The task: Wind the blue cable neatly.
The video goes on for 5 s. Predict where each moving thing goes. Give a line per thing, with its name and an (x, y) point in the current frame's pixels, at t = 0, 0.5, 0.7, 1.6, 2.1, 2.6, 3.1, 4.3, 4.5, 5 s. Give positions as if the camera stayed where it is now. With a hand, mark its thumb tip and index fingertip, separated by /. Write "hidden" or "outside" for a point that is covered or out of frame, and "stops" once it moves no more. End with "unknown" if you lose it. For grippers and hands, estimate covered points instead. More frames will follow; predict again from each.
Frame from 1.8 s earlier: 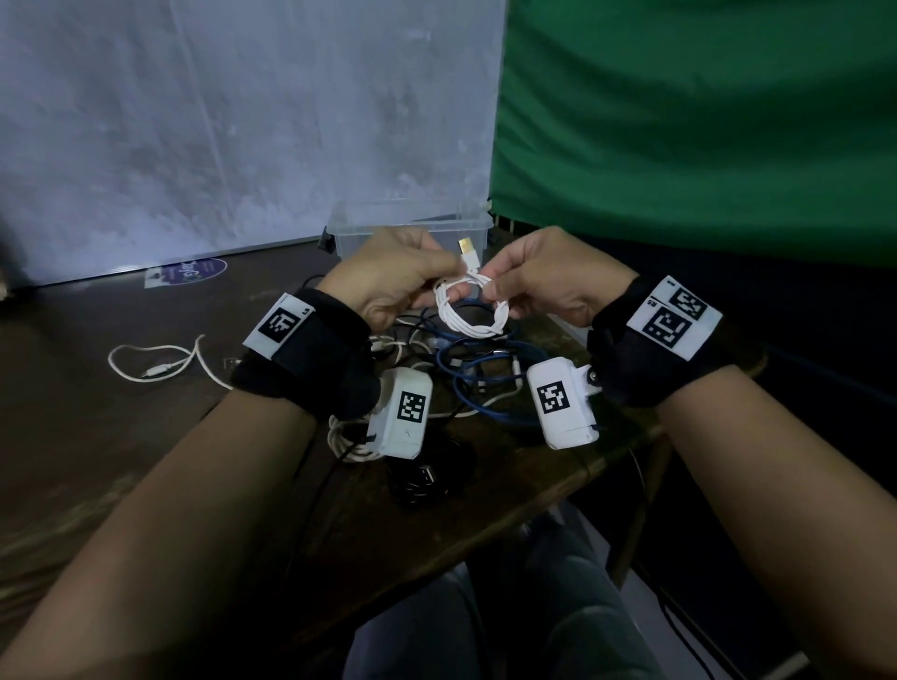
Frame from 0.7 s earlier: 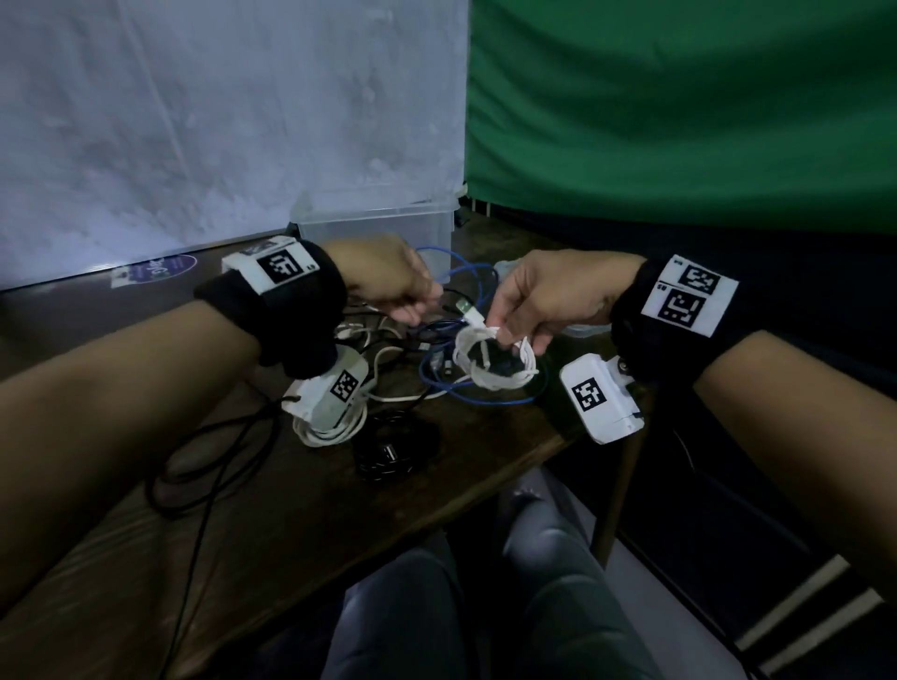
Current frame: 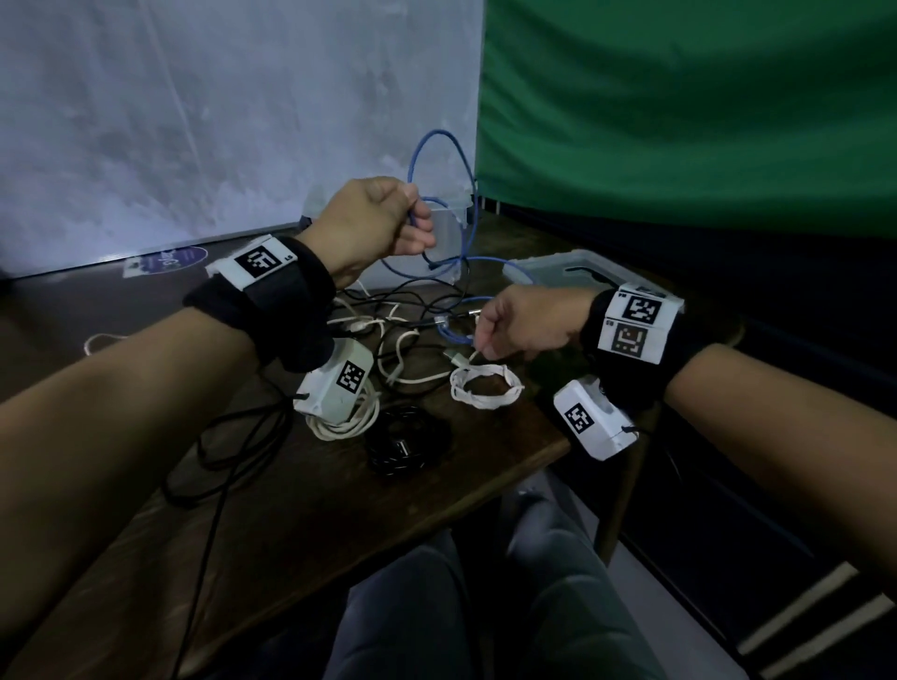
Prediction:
blue ethernet cable: (448, 231) (436, 203) (429, 186) (442, 208) (453, 199) (454, 240) (446, 271) (449, 255) (446, 234) (446, 242)
left hand: (412, 182)/(426, 213) (379, 140)/(402, 169) (338, 124)/(366, 147) (372, 163)/(390, 190) (367, 147)/(385, 173) (374, 164)/(380, 191) (403, 219)/(403, 227) (406, 267)/(431, 231) (414, 241)/(413, 243) (396, 159)/(417, 208)
right hand: (485, 352)/(478, 349) (512, 285)/(508, 295) (534, 244)/(524, 253) (482, 203)/(488, 195) (471, 209)/(470, 225) (485, 183)/(467, 184) (466, 223)/(453, 213) (497, 164)/(487, 178) (499, 167)/(490, 192) (483, 213)/(466, 211)

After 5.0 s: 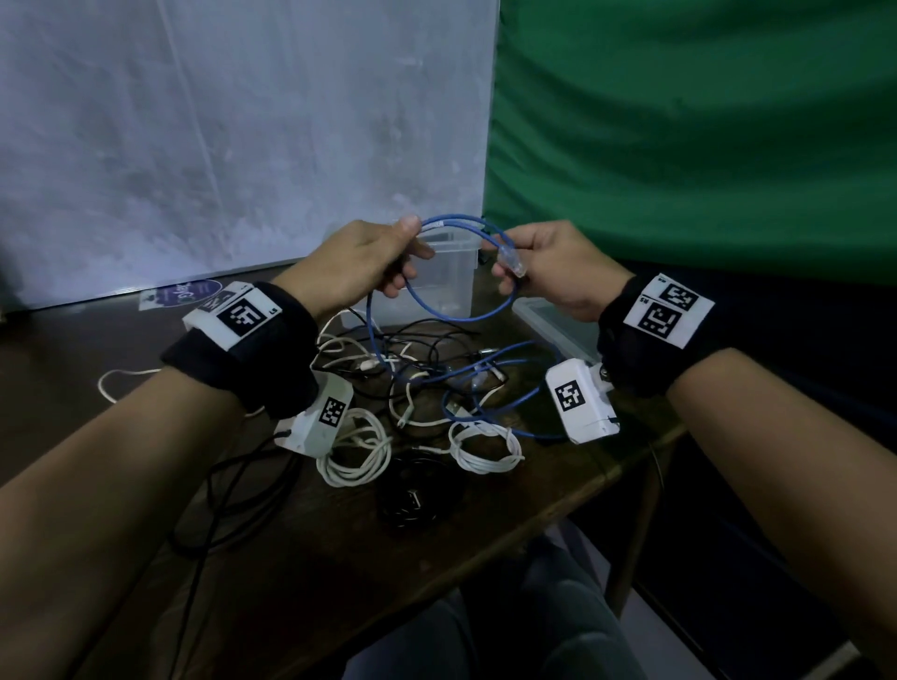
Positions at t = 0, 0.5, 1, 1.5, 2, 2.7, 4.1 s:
blue ethernet cable: (460, 287) (459, 308) (466, 275) (469, 247) (478, 244) (500, 276) (465, 272)
left hand: (414, 210)/(432, 255) (435, 228)/(431, 273) (364, 195)/(378, 228) (386, 238)/(393, 255) (400, 266)/(410, 273) (491, 378)/(481, 363) (358, 241)/(359, 243)
right hand: (496, 259)/(480, 256) (469, 260)/(475, 278) (510, 221)/(511, 236) (531, 208)/(527, 211) (538, 195)/(528, 208) (553, 240)/(545, 246) (528, 221)/(523, 247)

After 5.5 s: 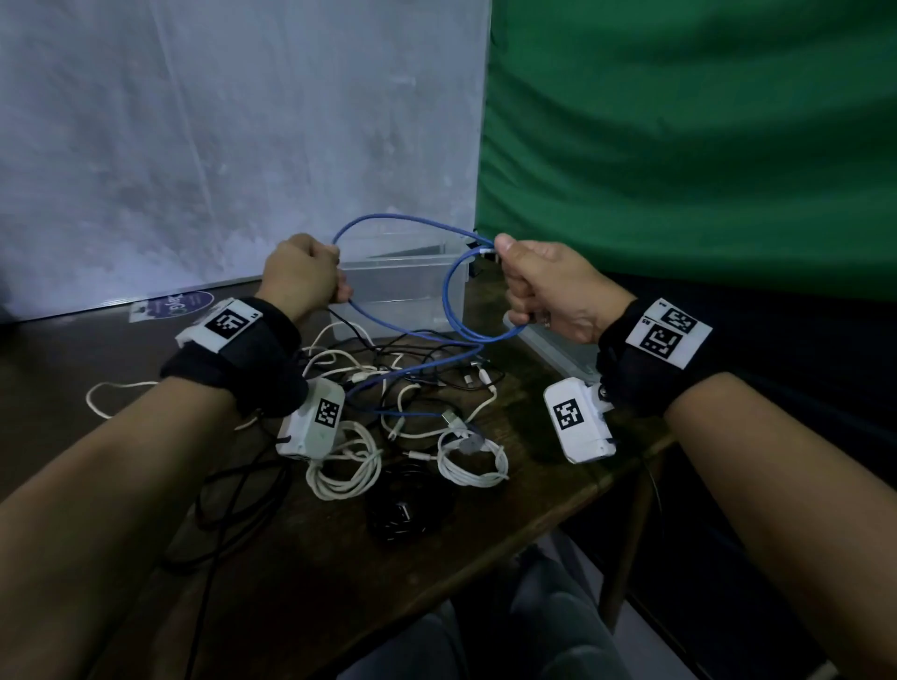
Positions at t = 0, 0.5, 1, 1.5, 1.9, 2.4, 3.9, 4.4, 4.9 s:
blue ethernet cable: (446, 294) (474, 302) (470, 304) (467, 291) (451, 283) (462, 296) (468, 296) (458, 295) (475, 268)
left hand: (329, 249)/(335, 260) (458, 363)/(444, 375) (452, 315)/(459, 330) (410, 204)/(425, 218) (338, 213)/(359, 227) (417, 251)/(421, 253) (415, 222)/(429, 242) (364, 199)/(381, 220) (398, 303)/(396, 315)
right hand: (497, 235)/(520, 268) (522, 225)/(528, 258) (512, 237)/(519, 271) (503, 234)/(501, 269) (498, 239)/(516, 271) (498, 228)/(519, 265) (501, 239)/(500, 275) (490, 249)/(521, 283) (531, 197)/(527, 235)

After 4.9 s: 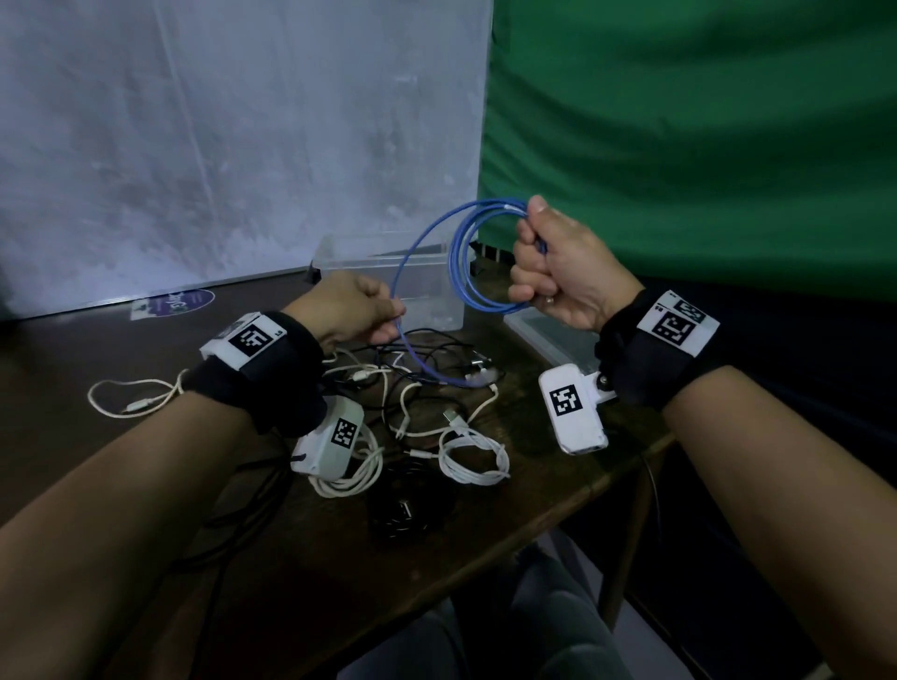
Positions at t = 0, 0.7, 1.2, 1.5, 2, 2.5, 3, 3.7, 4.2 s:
blue ethernet cable: (476, 266) (467, 261) (466, 284) (447, 335) (439, 330) (436, 327) (433, 310) (458, 328) (457, 322)
left hand: (399, 301)/(398, 314) (420, 283)/(425, 294) (406, 239)/(444, 268) (446, 263)/(454, 303) (426, 271)/(437, 300) (417, 266)/(416, 305) (401, 248)/(401, 282) (432, 272)/(426, 289) (452, 276)/(433, 291)
right hand: (533, 196)/(529, 233) (515, 212)/(499, 240) (493, 232)/(499, 269) (457, 267)/(461, 301) (456, 263)/(465, 295) (537, 217)/(533, 253) (510, 290)/(498, 292) (466, 298)/(460, 294) (465, 292)/(465, 291)

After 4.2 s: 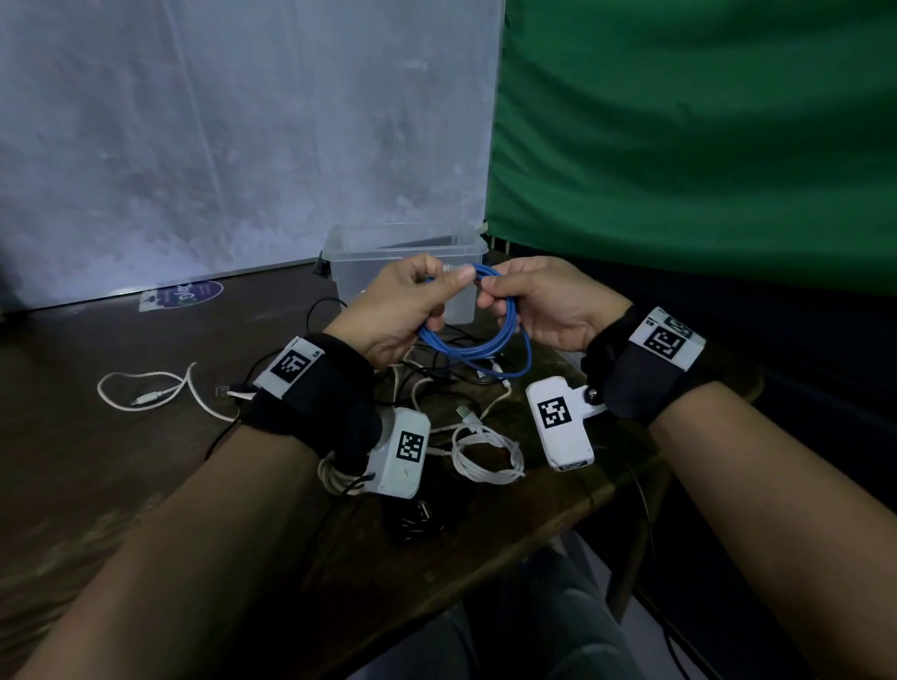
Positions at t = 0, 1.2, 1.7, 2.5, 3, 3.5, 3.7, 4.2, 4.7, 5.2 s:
left hand: (467, 269)/(447, 285) (409, 224)/(429, 259) (450, 267)/(458, 295) (447, 270)/(451, 274) (439, 275)/(449, 275) (436, 273)/(435, 264) (436, 272)/(442, 265) (441, 265)/(447, 261) (435, 264)/(439, 268) (445, 270)/(446, 273)
right hand: (480, 286)/(479, 285) (477, 263)/(467, 279) (468, 263)/(467, 293) (496, 272)/(475, 257) (510, 272)/(486, 269) (505, 271)/(480, 269) (504, 272)/(480, 270) (500, 274)/(476, 269) (464, 266)/(454, 254) (478, 255)/(467, 260)

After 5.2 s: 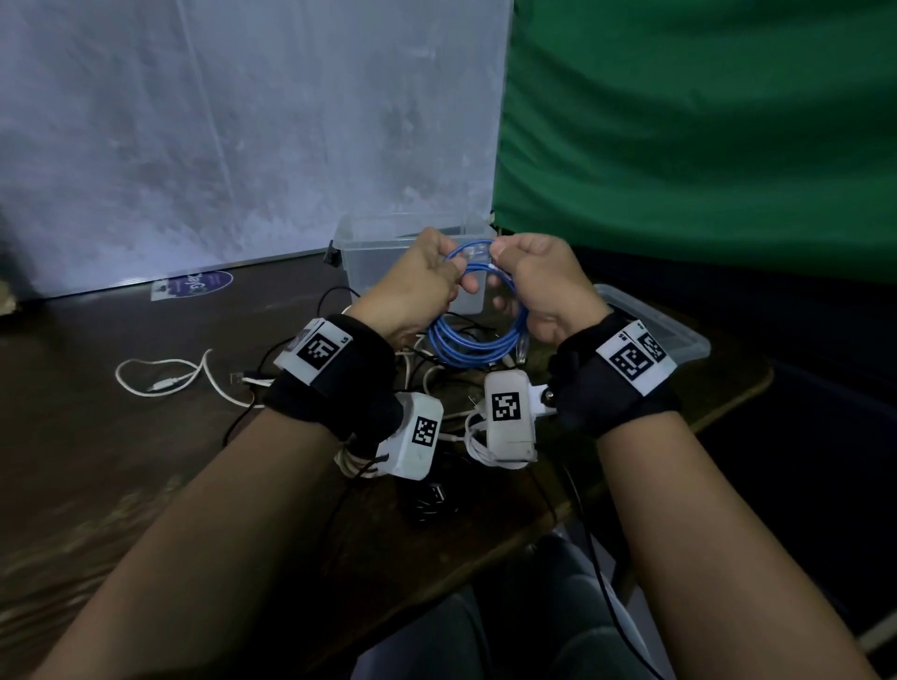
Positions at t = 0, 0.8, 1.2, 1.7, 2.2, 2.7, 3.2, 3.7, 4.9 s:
blue ethernet cable: (476, 310) (481, 300) (477, 303) (484, 293) (484, 285) (491, 269) (486, 279) (486, 279) (477, 311)
left hand: (458, 258)/(460, 260) (453, 245)/(454, 232) (477, 232)/(464, 247) (450, 224)/(448, 238) (440, 219)/(439, 228) (462, 238)/(467, 214) (458, 248)/(462, 209) (456, 246)/(472, 222) (475, 256)/(475, 259)
right hand: (491, 242)/(480, 248) (502, 234)/(494, 244) (493, 237)/(481, 247) (495, 240)/(472, 241) (503, 239)/(478, 232) (520, 222)/(497, 202) (500, 226)/(476, 225) (509, 221)/(507, 230) (485, 251)/(481, 246)

